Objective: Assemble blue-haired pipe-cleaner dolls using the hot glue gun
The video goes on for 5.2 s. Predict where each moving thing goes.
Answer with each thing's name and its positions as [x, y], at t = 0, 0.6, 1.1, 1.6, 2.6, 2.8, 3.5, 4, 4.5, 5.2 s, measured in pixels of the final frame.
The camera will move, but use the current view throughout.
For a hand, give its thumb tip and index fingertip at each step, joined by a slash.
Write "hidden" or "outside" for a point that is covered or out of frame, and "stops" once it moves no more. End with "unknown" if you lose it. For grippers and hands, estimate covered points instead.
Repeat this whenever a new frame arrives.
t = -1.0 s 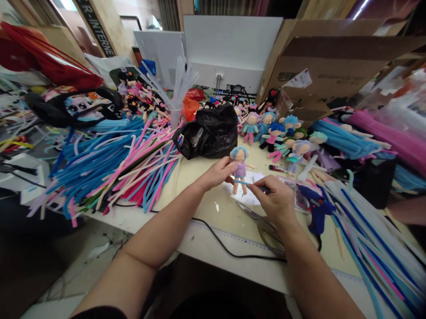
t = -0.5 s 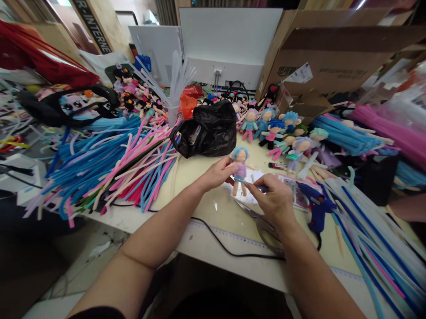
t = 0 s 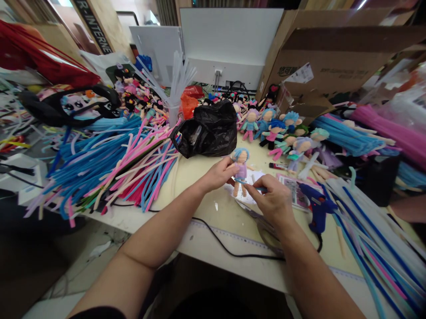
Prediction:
left hand: [242, 167]/[240, 167] [243, 168]/[241, 167] [244, 169]/[240, 168] [243, 171]/[240, 170] [245, 172]/[247, 167] [245, 171]/[245, 167] [245, 171]/[244, 170] [247, 171]/[247, 170] stops
right hand: [246, 183]/[255, 192] [246, 183]/[254, 192] [245, 183]/[253, 193] [245, 183]/[252, 192] [251, 183]/[255, 186] [252, 183]/[256, 187] [253, 182]/[257, 186] [254, 181]/[258, 185] stops

